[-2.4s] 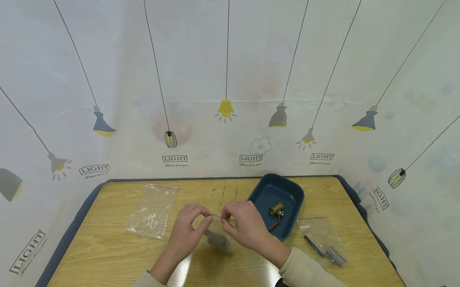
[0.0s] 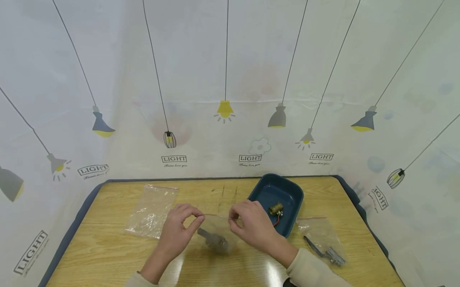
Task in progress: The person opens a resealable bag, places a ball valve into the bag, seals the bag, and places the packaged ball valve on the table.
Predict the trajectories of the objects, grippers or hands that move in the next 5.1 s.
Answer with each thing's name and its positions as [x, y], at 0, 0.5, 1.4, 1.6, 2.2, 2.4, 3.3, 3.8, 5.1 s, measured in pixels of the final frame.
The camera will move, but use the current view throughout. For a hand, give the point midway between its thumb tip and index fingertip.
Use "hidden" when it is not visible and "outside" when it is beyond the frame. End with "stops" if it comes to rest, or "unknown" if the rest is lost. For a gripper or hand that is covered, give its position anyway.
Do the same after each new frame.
right hand: [231, 217] [232, 217] [235, 217] [235, 217] [236, 217] [237, 217] [240, 217] [242, 217] [212, 216]

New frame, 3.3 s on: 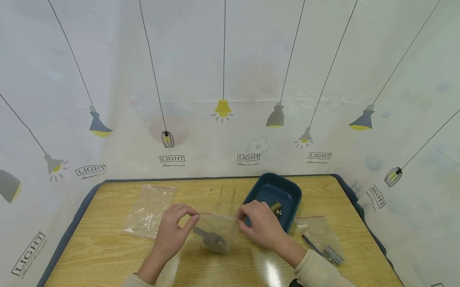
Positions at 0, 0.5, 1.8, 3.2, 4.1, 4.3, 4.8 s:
right hand: [238, 217] [240, 217] [210, 216] [209, 216] [226, 218] [229, 217] [236, 217]

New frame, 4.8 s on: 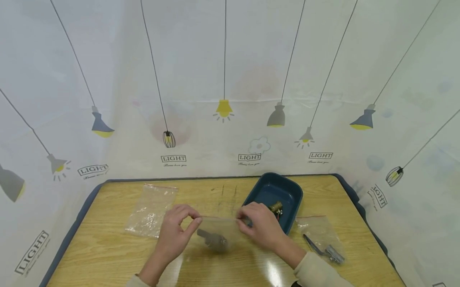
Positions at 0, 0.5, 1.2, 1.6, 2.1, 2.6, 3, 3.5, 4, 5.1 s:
clear resealable bag containing a large silver ball valve: [216, 235] [215, 235] [216, 235] [215, 235] [215, 238] [216, 240] [219, 248] [221, 256] [227, 261] [233, 261]
left hand: [204, 214] [201, 214] [203, 215] [204, 216] [207, 220] [205, 220] [199, 219] [201, 225] stops
right hand: [237, 216] [242, 215] [244, 215] [237, 227] [226, 232] [223, 235] [226, 238] [231, 247] [238, 254] [240, 256]

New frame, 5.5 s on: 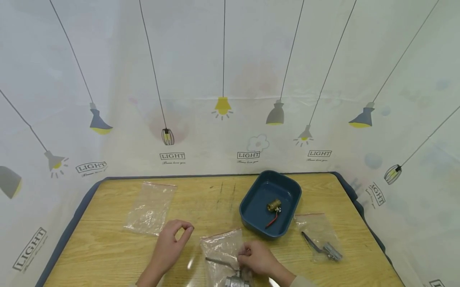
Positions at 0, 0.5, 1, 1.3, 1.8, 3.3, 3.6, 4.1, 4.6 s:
empty clear resealable bag: [150, 208] [150, 208] [150, 208] [150, 208] [150, 208] [160, 220] stops
left hand: [196, 224] [195, 224] [191, 223] [187, 219] [180, 212] [189, 215] stops
right hand: [238, 254] [244, 249] [246, 236] [238, 232] [225, 231] stops

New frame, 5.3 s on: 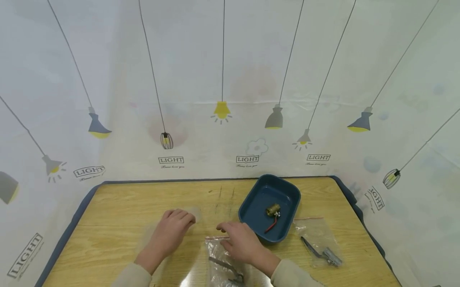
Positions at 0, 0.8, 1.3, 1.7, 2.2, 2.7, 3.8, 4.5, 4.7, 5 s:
empty clear resealable bag: [169, 236] [182, 243] [186, 245] [187, 246] [187, 248] [187, 250] [185, 254] [187, 257] stops
left hand: [197, 219] [206, 223] [206, 221] [205, 220] [207, 220] [207, 221] [210, 226] [211, 228] stops
right hand: [220, 231] [214, 225] [213, 227] [213, 223] [212, 226] [214, 229] stops

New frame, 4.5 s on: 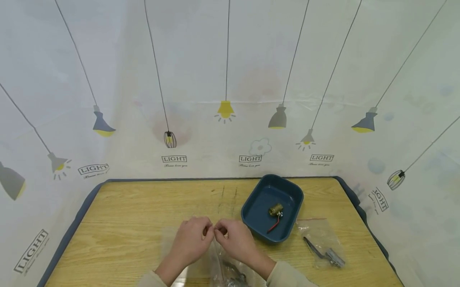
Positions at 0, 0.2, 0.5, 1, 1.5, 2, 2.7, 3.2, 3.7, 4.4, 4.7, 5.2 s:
empty clear resealable bag: [190, 255] [190, 255] [191, 256] [194, 257] [191, 251] [188, 244] [188, 242] [188, 240] [188, 240] [189, 240] [189, 240] [190, 236]
left hand: [213, 227] [214, 228] [213, 230] [211, 229] [212, 227] [210, 224] [206, 222] [204, 220] [202, 218] [204, 220] [205, 220] [211, 232]
right hand: [214, 227] [215, 228] [215, 230] [217, 229] [213, 228] [215, 230] [217, 233] [219, 235] [222, 239] [217, 232] stops

